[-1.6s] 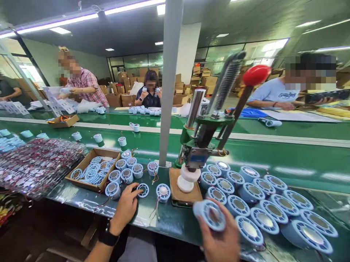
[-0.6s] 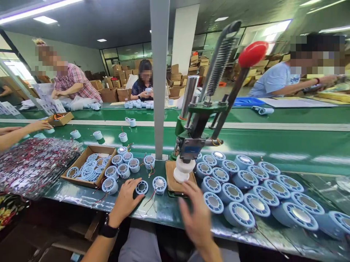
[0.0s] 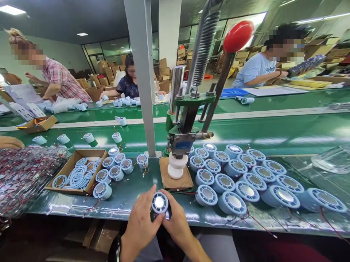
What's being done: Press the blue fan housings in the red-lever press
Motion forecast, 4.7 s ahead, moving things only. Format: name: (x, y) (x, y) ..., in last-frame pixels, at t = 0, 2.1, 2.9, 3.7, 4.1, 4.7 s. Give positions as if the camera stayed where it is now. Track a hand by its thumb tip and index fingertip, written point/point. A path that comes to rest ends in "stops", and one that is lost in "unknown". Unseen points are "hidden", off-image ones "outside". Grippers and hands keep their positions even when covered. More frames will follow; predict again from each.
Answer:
red-knobbed press lever: (238, 36) (230, 35) (235, 38) stops
blue fan housing: (160, 206) (175, 169) (180, 187) hidden hidden hidden
blue fan housing: (143, 160) (152, 175) (150, 179) (150, 179) (149, 176) (162, 202)
blue slotted ring cover: (160, 202) hidden (180, 185) hidden hidden hidden
blue slotted ring cover: hidden hidden hidden (107, 176) (143, 198) (135, 198)
left hand: (158, 212)/(154, 187) (151, 186)/(158, 173) (79, 170)/(77, 174) (98, 183)/(103, 179) (132, 204)/(141, 193) (137, 203)/(133, 183)
right hand: (163, 212)/(159, 191) (225, 71)/(232, 41) (176, 189)/(186, 176) unknown

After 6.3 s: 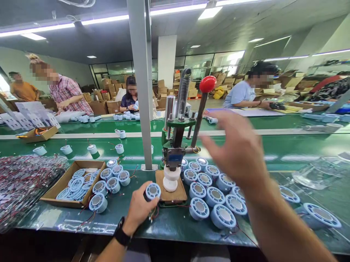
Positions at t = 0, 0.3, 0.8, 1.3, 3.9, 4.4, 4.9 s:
blue fan housing: (153, 193) (171, 180) (171, 181) (169, 184) (214, 176) hidden hidden
blue fan housing: (151, 149) (151, 149) (151, 149) (151, 149) hidden (159, 218) (157, 219)
blue slotted ring cover: hidden hidden hidden hidden (144, 212) (137, 212) (156, 215)
left hand: (156, 198)/(155, 185) (174, 183)/(172, 171) (174, 190)/(166, 167) (134, 184)/(134, 170) (143, 222)/(147, 198) (140, 215)/(136, 197) (154, 227)/(158, 198)
right hand: (199, 133)/(196, 116) (197, 75)/(187, 83) unknown

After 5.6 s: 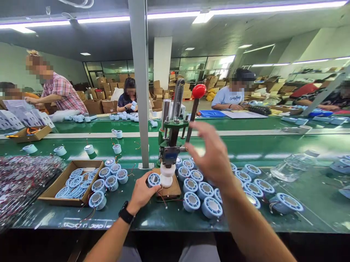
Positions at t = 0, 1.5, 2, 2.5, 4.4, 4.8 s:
blue fan housing: (154, 180) (167, 181) (167, 181) (167, 181) hidden hidden
blue fan housing: (138, 150) (138, 150) (138, 150) (138, 150) (138, 150) (142, 190)
left hand: (158, 188)/(156, 176) (156, 142)/(155, 139) (144, 139)/(142, 137) (135, 153)/(136, 148) (134, 220)/(137, 203) (130, 215)/(130, 201)
right hand: (186, 146)/(184, 127) (190, 88)/(189, 93) (190, 89)/(189, 92) (193, 102)/(194, 92) unknown

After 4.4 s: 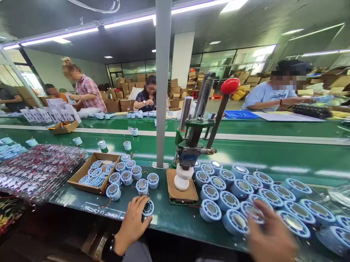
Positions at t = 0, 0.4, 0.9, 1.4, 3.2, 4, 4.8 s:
red-knobbed press lever: (230, 86) (230, 86) (230, 86) (230, 86) (286, 213) (228, 87) (228, 87)
blue fan housing: (153, 180) (154, 187) (174, 220) (174, 217) (182, 182) (182, 182) (207, 215)
blue slotted ring cover: (148, 207) (144, 206) (162, 206) (165, 208) hidden hidden (209, 213)
left hand: (146, 215)/(150, 199) (143, 210)/(143, 196) (151, 223)/(160, 199) (165, 215)/(165, 195) (159, 186)/(160, 172) (153, 180)/(149, 165) unknown

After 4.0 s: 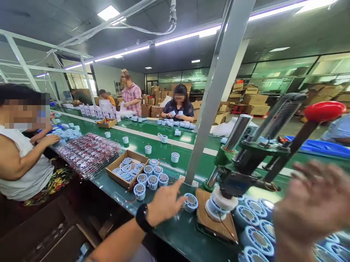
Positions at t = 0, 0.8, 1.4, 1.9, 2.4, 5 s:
blue fan housing: (217, 209) outside hidden hidden hidden hidden
blue fan housing: (190, 202) (190, 202) (190, 202) (193, 196) (194, 223) (223, 210)
blue slotted ring cover: hidden hidden (163, 204) (167, 211) (181, 218) hidden
right hand: (279, 175)/(317, 160) outside/(279, 257) unknown

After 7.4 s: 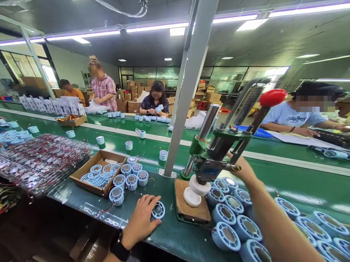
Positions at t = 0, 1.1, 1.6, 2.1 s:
blue slotted ring cover: (158, 210) (178, 224) (178, 223) (176, 222)
left hand: (157, 221)/(161, 199) (175, 235)/(182, 207) (174, 236)/(180, 207) (176, 235)/(174, 206)
right hand: (225, 162)/(223, 161) (181, 234)/(185, 210) (178, 231)/(185, 207) (179, 236)/(176, 208)

